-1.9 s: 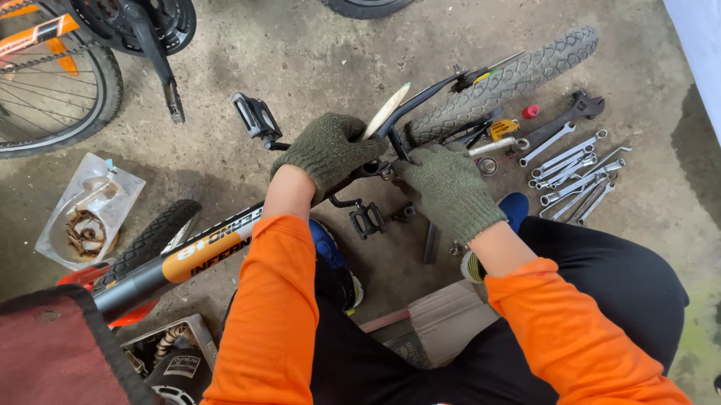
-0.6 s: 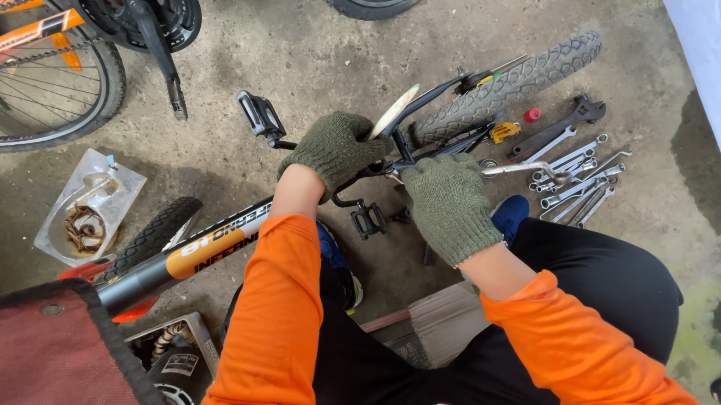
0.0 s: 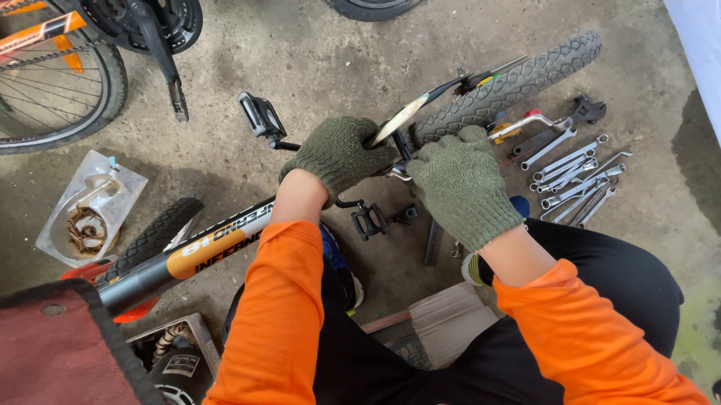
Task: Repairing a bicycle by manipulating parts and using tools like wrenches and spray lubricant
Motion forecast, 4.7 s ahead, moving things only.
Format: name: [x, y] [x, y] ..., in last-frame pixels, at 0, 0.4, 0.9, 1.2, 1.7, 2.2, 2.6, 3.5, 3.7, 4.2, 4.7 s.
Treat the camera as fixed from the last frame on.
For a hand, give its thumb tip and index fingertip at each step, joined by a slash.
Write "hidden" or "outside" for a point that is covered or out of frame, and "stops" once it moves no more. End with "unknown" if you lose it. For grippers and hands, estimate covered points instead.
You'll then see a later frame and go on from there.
white and green toothbrush: [399, 119] [401, 127] [403, 129] [404, 129] [401, 132] [394, 133] [395, 129] [395, 128] [395, 129] [392, 127] [391, 125]
L-shaped socket wrench: [491, 136] [497, 135] [410, 169] [436, 152] [441, 147] [470, 138] [395, 237] hidden hidden hidden [405, 263]
left hand: [395, 155]/[375, 153] [399, 188]/[376, 150] [405, 152]/[361, 138] [397, 172]/[374, 141] [388, 173]/[370, 153] [387, 166]/[378, 149] [382, 148]/[361, 169] [381, 156]/[364, 172] [381, 156]/[367, 170] stops
right hand: [415, 177]/[415, 153] [417, 171]/[417, 144] [414, 163]/[419, 132] [445, 163]/[441, 172] [421, 157]/[416, 167] [414, 159]/[422, 155] [383, 200]/[382, 191] [382, 207]/[367, 191] [388, 209]/[375, 203] [381, 203]/[374, 193] [417, 196]/[402, 177]

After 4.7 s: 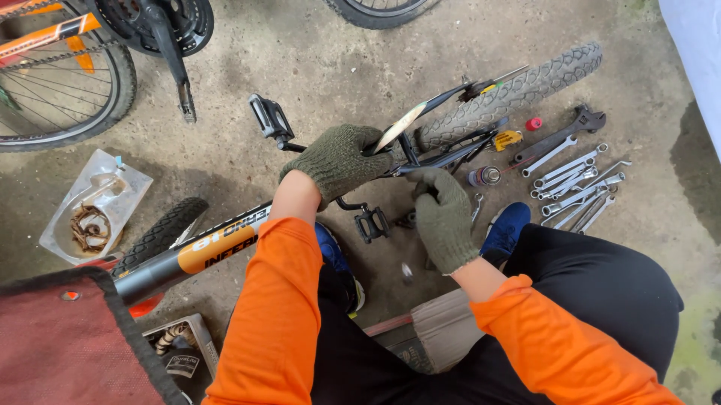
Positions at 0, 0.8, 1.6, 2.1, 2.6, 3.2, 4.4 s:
L-shaped socket wrench: [408, 264] [426, 264] [440, 268] [438, 267] [435, 266] [436, 266] [459, 268]
right hand: [421, 198]/[407, 179] [393, 181]/[399, 173] [401, 179]/[398, 169] [399, 186]/[396, 172] [389, 183]/[396, 172] [397, 177]/[395, 174] [401, 176]/[400, 162]

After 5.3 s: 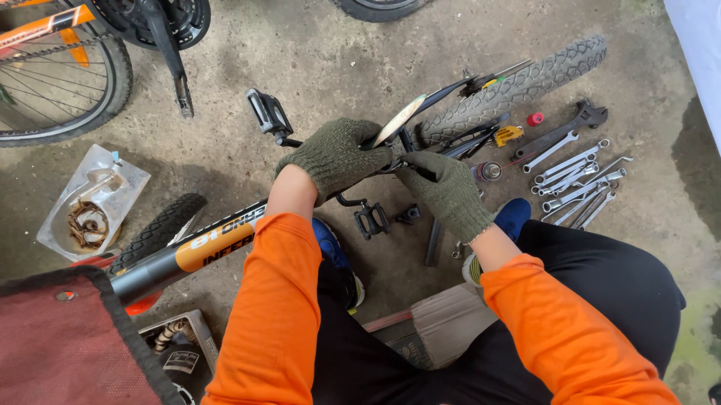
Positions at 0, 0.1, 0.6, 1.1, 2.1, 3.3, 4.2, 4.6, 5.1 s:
white and green toothbrush: [399, 120] [398, 121] [400, 120] [399, 119] [436, 115] [439, 103] [418, 96] stops
silver washer: hidden hidden hidden hidden [454, 152] [469, 156] [461, 137] [462, 136] [467, 136]
small metal nut: hidden hidden hidden hidden [468, 158] [470, 156] [462, 138] [474, 137] [477, 137]
left hand: [388, 152]/[381, 155] [388, 152]/[381, 158] [397, 151]/[363, 165] [395, 149]/[369, 161] [464, 174]/[457, 141] [463, 161]/[469, 158] [449, 144]/[448, 141] [448, 142]/[453, 140] [454, 149]/[460, 131]
right hand: [402, 172]/[401, 159] [402, 172]/[402, 156] [398, 173]/[399, 159] [397, 180]/[399, 167] [461, 170]/[462, 154] [488, 157]/[471, 151] [475, 147]/[472, 127] [477, 147]/[476, 126] [478, 148]/[475, 117]

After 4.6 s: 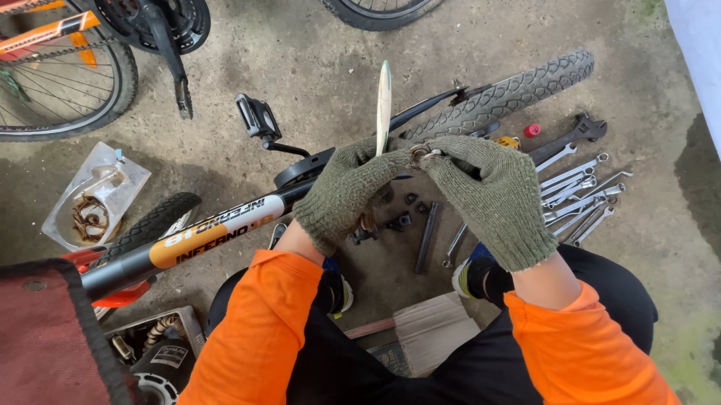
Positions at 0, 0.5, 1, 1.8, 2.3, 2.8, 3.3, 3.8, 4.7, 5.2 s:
white and green toothbrush: [383, 115] [378, 117] [382, 115] [378, 111] [381, 114] [388, 116] [385, 117] [382, 117] [369, 118] [387, 135]
L-shaped socket wrench: hidden hidden [551, 207] [514, 159] [491, 129] [471, 139] [491, 128] [484, 131] hidden hidden
silver washer: [419, 154] [423, 154] [420, 150] [414, 147] [417, 150] [419, 157] [421, 153] [421, 155] [421, 160] [434, 158]
small metal nut: [429, 155] [431, 156] [431, 158] [460, 143] [457, 150] [429, 168] [438, 156] [436, 161] [429, 165] [436, 160]
left hand: [405, 159]/[415, 156] [410, 167]/[420, 149] [406, 166]/[418, 149] [399, 150]/[415, 135] [400, 156]/[420, 141] [402, 163]/[417, 151] [408, 161]/[423, 149] [414, 168]/[422, 145] [412, 170]/[414, 154] [430, 180]/[428, 158]
right hand: [431, 165]/[433, 145] [432, 166]/[429, 136] [432, 170]/[432, 145] [451, 148]/[451, 126] [447, 166]/[446, 134] [427, 171]/[418, 135] [436, 163]/[432, 133] [434, 171]/[436, 146] [437, 188]/[429, 155] [448, 172]/[447, 146]

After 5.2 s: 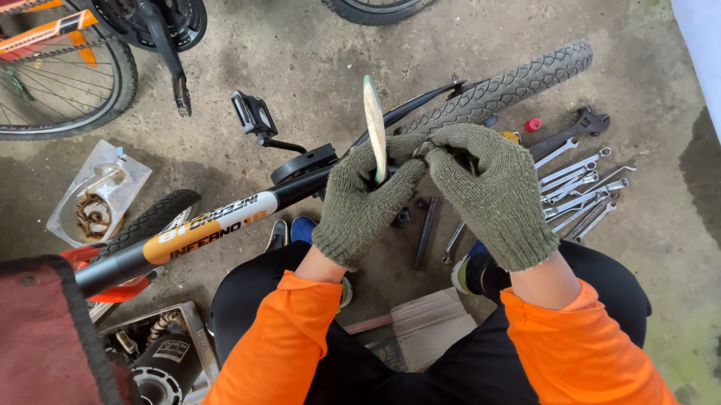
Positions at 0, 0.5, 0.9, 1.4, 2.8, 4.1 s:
white and green toothbrush: [375, 128] [363, 108] [376, 114] [388, 117] [385, 115] [376, 117]
L-shaped socket wrench: hidden [485, 249] [483, 194] [480, 121] [478, 123] [489, 118]
silver washer: [422, 151] [408, 145] [417, 144] [423, 141] stops
small metal nut: [424, 152] [431, 148] [431, 144] [433, 140] hidden [436, 140]
left hand: [419, 172]/[417, 150] [406, 147]/[405, 145] [414, 151]/[417, 145] [417, 160]/[422, 131] [419, 161]/[425, 138] [423, 154]/[433, 131]

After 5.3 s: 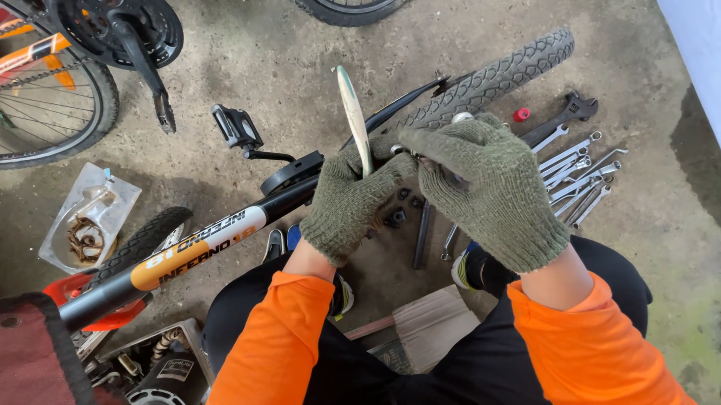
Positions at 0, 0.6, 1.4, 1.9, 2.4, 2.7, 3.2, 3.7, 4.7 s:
white and green toothbrush: [355, 121] [338, 112] [337, 116] [334, 114] [335, 116] [351, 119] [353, 118] [346, 119] [339, 118]
silver washer: [398, 149] [422, 145] [423, 148] [423, 148] [422, 149] [425, 151] [423, 150] [421, 148] [415, 135]
small metal nut: hidden hidden [397, 138] [395, 134] [402, 138] [415, 143] [413, 143] [413, 141] hidden
left hand: [404, 170]/[404, 152] [378, 141]/[399, 123] [390, 152]/[399, 135] [389, 149]/[400, 131] [395, 156]/[399, 140] [404, 163]/[407, 145] [403, 162]/[406, 139] [406, 165]/[408, 143] [402, 159]/[402, 142]
right hand: [421, 169]/[402, 135] [428, 160]/[427, 140] [430, 165]/[430, 143] [431, 165]/[431, 143] [429, 167]/[427, 146] [434, 166]/[432, 140] [429, 164]/[426, 139] [429, 165]/[422, 139] [427, 168]/[411, 136]

